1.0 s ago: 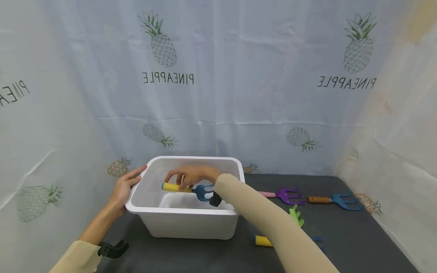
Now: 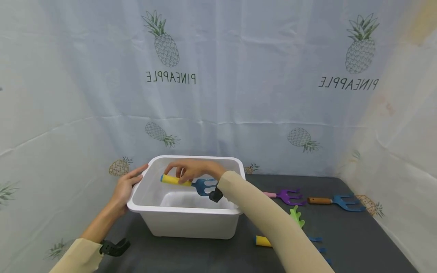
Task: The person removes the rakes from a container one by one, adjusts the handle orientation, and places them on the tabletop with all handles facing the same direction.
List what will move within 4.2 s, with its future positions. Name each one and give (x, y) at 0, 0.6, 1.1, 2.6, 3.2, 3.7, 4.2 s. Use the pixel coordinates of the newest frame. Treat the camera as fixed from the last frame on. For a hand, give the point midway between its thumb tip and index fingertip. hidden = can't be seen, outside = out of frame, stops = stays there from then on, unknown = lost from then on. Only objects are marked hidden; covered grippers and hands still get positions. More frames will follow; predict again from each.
blue rake with yellow handle: (191, 184) (189, 178) (197, 167) (229, 160) (245, 161) (259, 163) (272, 167)
right hand: (169, 181) (165, 175) (173, 164) (206, 156) (221, 157) (235, 158) (249, 162)

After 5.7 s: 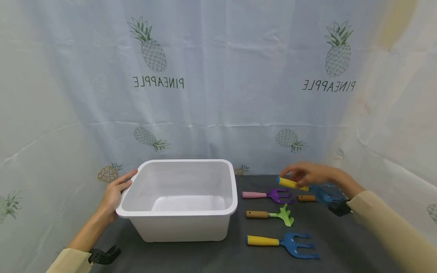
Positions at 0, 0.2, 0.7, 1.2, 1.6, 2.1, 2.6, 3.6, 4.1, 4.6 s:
blue rake with yellow handle: (311, 189) (319, 191) (324, 207) (325, 213) (328, 214) (328, 213) (323, 215) stops
right hand: (289, 184) (296, 189) (306, 207) (310, 217) (311, 219) (311, 217) (309, 207) (287, 191) (277, 184) (268, 177)

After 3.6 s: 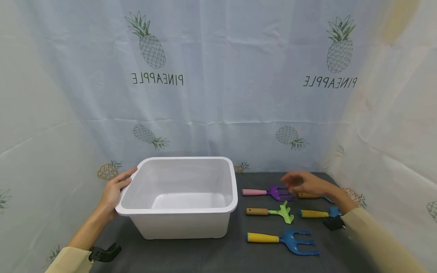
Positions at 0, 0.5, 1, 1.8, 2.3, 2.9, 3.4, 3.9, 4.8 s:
right hand: (287, 189) (278, 181) (268, 175) (250, 166) (234, 163) (217, 162) (202, 165) (191, 170) (172, 182)

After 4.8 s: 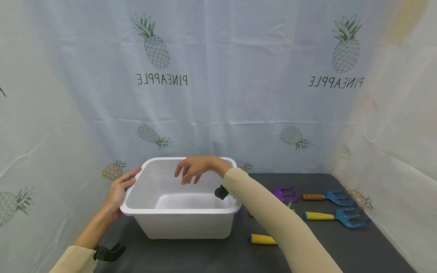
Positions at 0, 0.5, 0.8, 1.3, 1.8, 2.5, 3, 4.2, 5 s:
right hand: (176, 182) (173, 198) (173, 203) (170, 212) (172, 217) (173, 221) (173, 214) (166, 202) (164, 195)

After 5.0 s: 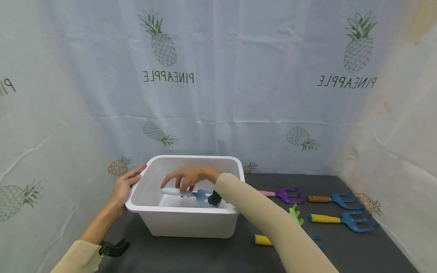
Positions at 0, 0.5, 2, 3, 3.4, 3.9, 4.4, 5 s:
light blue rake with pale handle: (193, 194) (196, 190) (227, 167) (268, 176) (282, 179) (302, 194) (324, 207) (346, 227)
right hand: (169, 193) (171, 188) (203, 164) (246, 169) (260, 173) (281, 186) (305, 200) (329, 224)

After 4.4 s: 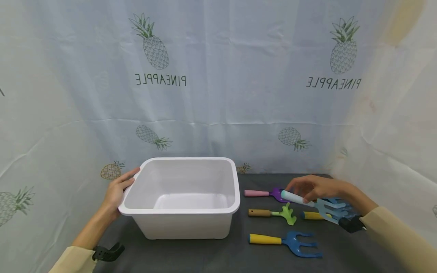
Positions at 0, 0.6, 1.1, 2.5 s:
light blue rake with pale handle: (314, 204) (336, 223) (348, 234) (350, 241)
right hand: (296, 198) (320, 220) (331, 234) (334, 240)

